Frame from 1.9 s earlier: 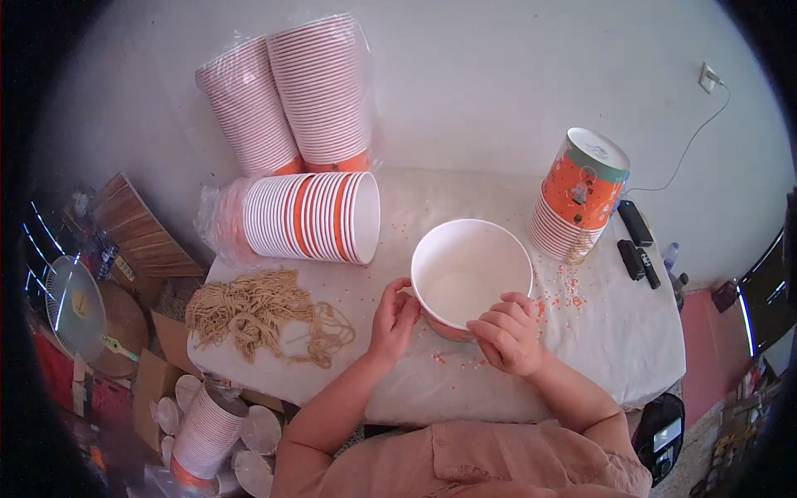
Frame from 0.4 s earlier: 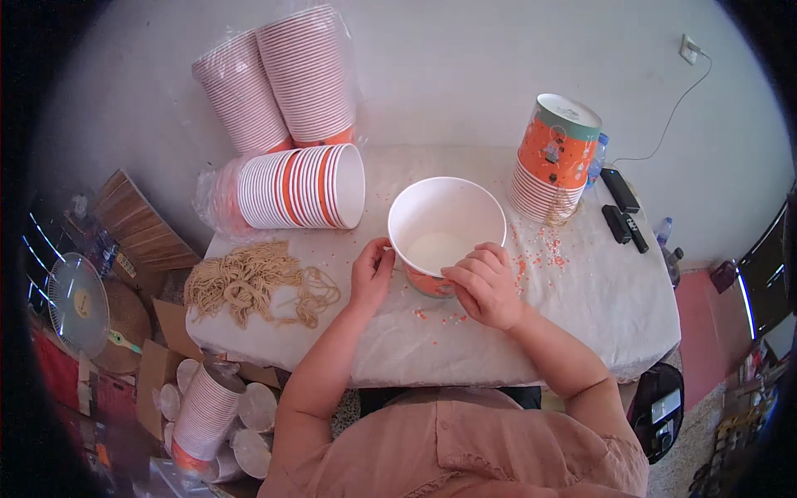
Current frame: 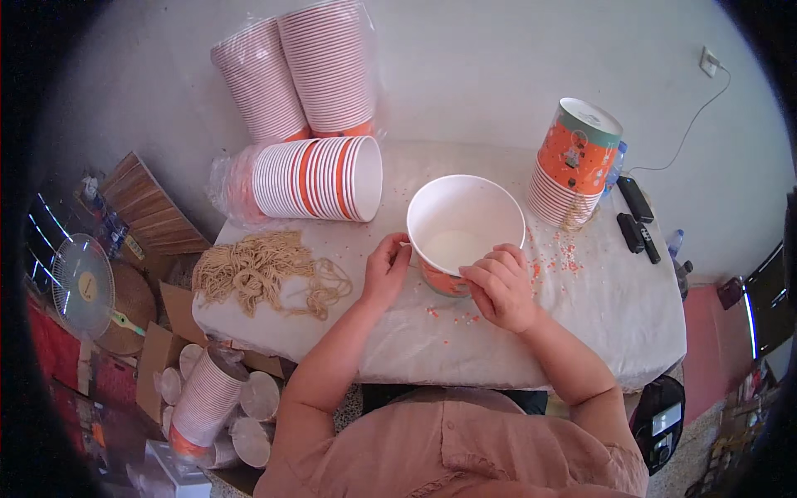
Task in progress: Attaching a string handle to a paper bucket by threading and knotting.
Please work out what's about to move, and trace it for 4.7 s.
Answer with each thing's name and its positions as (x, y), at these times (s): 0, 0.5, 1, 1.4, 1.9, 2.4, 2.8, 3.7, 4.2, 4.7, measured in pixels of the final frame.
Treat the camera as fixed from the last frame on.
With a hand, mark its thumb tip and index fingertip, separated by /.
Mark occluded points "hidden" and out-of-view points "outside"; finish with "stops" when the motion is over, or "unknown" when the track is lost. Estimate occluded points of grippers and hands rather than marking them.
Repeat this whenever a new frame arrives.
piece of tan twine: (405, 244) (406, 244) (401, 247) (460, 269) (437, 258) (417, 287) (410, 264) (415, 267) (423, 272) (418, 276)
left hand: (407, 248)/(409, 241) (408, 247)/(410, 239) (405, 252)/(405, 239) (390, 256)/(393, 241) (389, 259)/(389, 242) (388, 249)/(392, 230) (393, 254)/(397, 231) (386, 267)/(391, 249) (416, 281)/(413, 273) (419, 284)/(414, 280)
right hand: (472, 282)/(465, 270) (472, 283)/(464, 267) (474, 283)/(467, 268) (463, 274)/(456, 262) (452, 251)/(442, 245) (439, 263)/(435, 250) (418, 301)/(426, 283) (429, 286)/(432, 281) (438, 272)/(444, 267) (424, 280)/(438, 274)

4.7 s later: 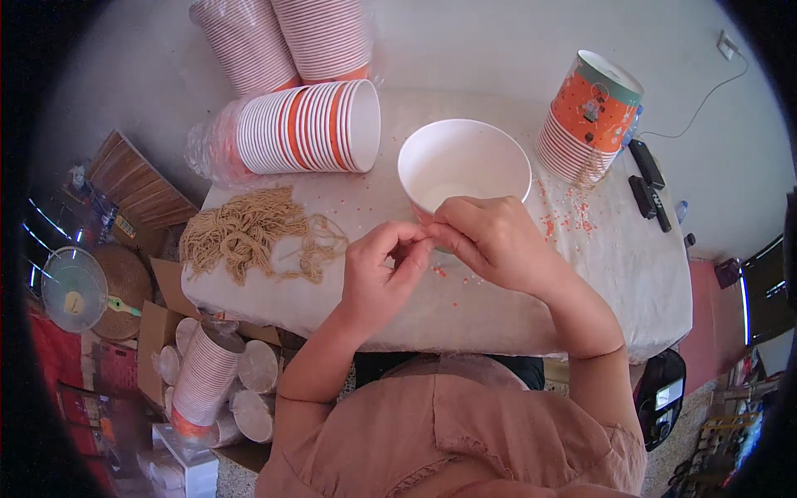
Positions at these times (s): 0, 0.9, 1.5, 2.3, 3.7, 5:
piece of tan twine: (427, 233) (429, 231) (444, 213) (457, 209) (457, 228) (428, 214)
left hand: (427, 242)/(422, 237) (423, 239)/(421, 234) (434, 216)/(432, 214) (436, 212)/(445, 223) (440, 221)/(440, 219) (417, 210)/(419, 214)
right hand: (434, 237)/(450, 231) (441, 236)/(453, 231) (452, 203)/(463, 205) (488, 183)/(485, 170) (457, 211)/(459, 206) (436, 227)/(439, 211)

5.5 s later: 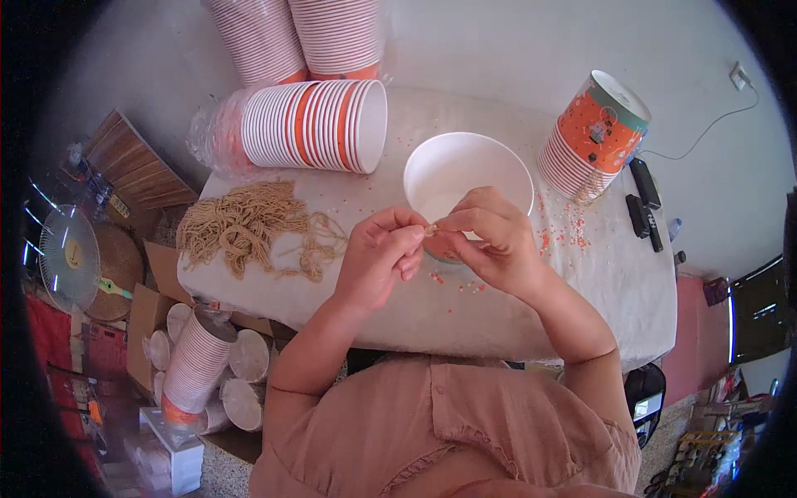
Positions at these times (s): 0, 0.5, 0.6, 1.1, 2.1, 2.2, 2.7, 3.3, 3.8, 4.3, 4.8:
orange and white paper bucket: (467, 189) (467, 189) (467, 189) (467, 189) (456, 211) (457, 211) (454, 212) (458, 209) (463, 200) (461, 198) (458, 180)
piece of tan twine: (431, 229) (440, 227) (443, 228) (439, 234) (444, 276) (445, 278) (434, 282) (426, 290) (426, 284) (504, 201) (461, 184)
left hand: (417, 229)/(424, 229) (426, 231)/(427, 225) (428, 233)/(430, 226) (422, 229)/(420, 225) (431, 288)/(437, 283) (435, 288)/(441, 284) (428, 277)/(432, 276) (423, 252)/(424, 254) (418, 245)/(420, 244) (469, 282)/(475, 256) (394, 161)/(392, 159)
right hand: (445, 238)/(447, 229) (456, 235)/(458, 231) (461, 233)/(460, 230) (468, 244)/(467, 244) (464, 301)/(463, 292) (462, 301)/(461, 291) (460, 323)/(460, 316) (444, 353)/(445, 347) (441, 348)/(441, 342) (527, 198)/(526, 195) (532, 231)/(522, 224)

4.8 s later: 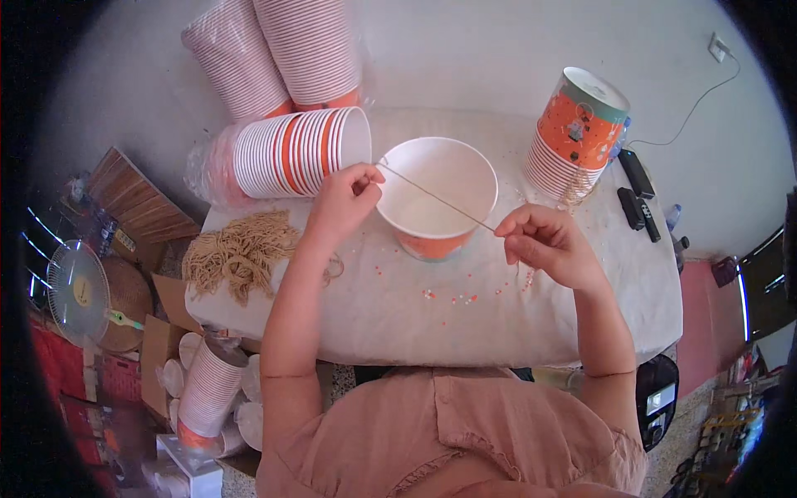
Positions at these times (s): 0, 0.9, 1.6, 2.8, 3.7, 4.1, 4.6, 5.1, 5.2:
orange and white paper bucket: (436, 197) (424, 208) (424, 208) (434, 204) (454, 196) (455, 195) (456, 198) stops
piece of tan twine: (441, 200) (445, 237) (435, 200) (422, 223) (437, 188) (439, 189) (443, 190) stops
left hand: (377, 183)/(376, 181) (432, 214)/(462, 236) (416, 260)/(425, 265) (421, 267)/(418, 256) (411, 287)/(423, 268) (411, 283)/(424, 267) (413, 284)/(424, 269) (413, 286)/(424, 269) (417, 279)/(422, 262)
right hand: (512, 239)/(502, 233) (468, 175)/(452, 175) (482, 228)/(463, 192) (464, 246)/(464, 242) (465, 276)/(465, 267) (463, 277)/(461, 270) (458, 277)/(455, 271) (457, 276)/(463, 272) (457, 278)/(457, 274)

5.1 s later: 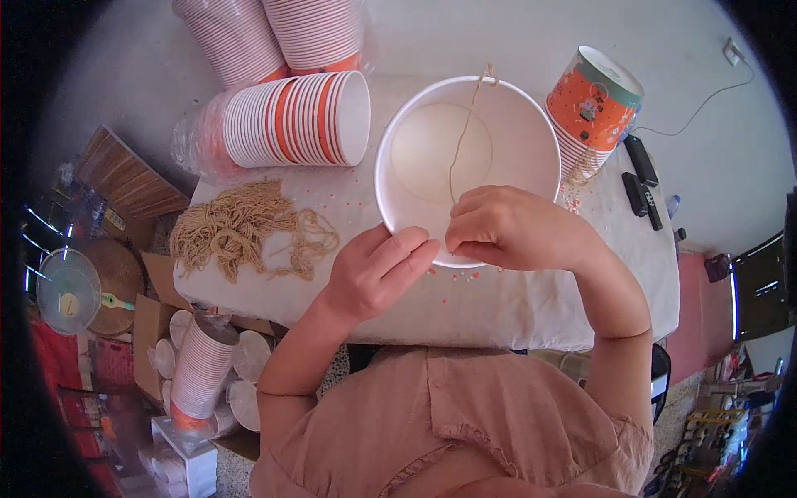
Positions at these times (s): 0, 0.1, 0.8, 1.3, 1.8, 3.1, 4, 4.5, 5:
orange and white paper bucket: (468, 171) (463, 173) (452, 176) (453, 175) (449, 177) (441, 181) stops
piece of tan twine: (452, 161) (457, 163) (451, 164) (451, 164) (433, 208) (426, 201) (431, 196) (425, 207) (425, 202)
left hand: (416, 262)/(429, 244) (420, 254)/(427, 237) (423, 234)/(410, 219) (422, 227)/(413, 221) (377, 203)/(379, 202) (427, 220)/(429, 211) (412, 219)/(417, 219) (419, 219)/(421, 215) (404, 216)/(407, 217)
right hand: (463, 253)/(470, 249) (463, 255)/(463, 250) (437, 237)/(438, 229) (436, 236)/(436, 226) (450, 219)/(447, 206) (435, 209)/(417, 200) (457, 203)/(459, 202) (440, 208)/(435, 202) (456, 211)/(451, 201)

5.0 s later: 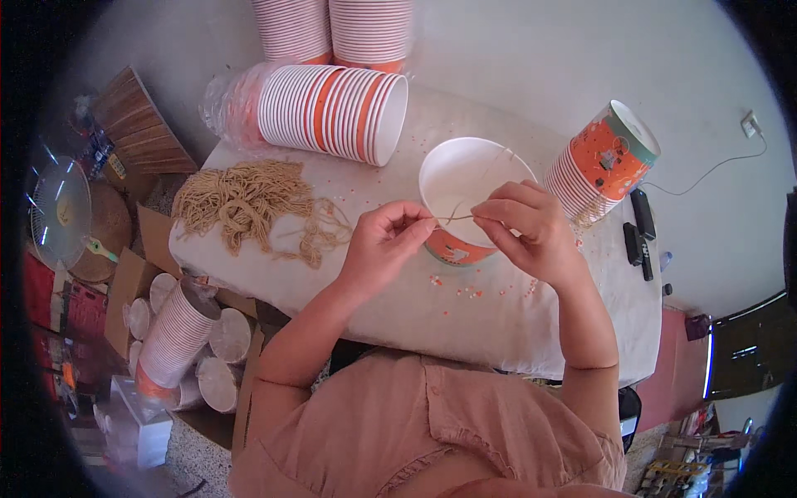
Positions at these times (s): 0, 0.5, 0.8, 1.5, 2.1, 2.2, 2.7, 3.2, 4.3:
piece of tan twine: (455, 214) (453, 217) (451, 226) (447, 219) (448, 223) (448, 223) (444, 232) (452, 229) (450, 238)
left hand: (430, 224)/(431, 225) (432, 226)/(432, 229) (442, 227)/(443, 227) (449, 235)/(452, 231) (448, 236)/(453, 232) (448, 237)/(451, 231) (446, 237)/(441, 234) (445, 237)/(442, 232) (444, 238)/(444, 238)
right hand: (484, 228)/(482, 218) (485, 230)/(489, 224) (464, 232)/(466, 225) (456, 223)/(461, 221) (456, 226)/(462, 224) (457, 228)/(461, 224) (459, 232)/(460, 229) (459, 235)/(464, 237) (463, 246)/(457, 235)

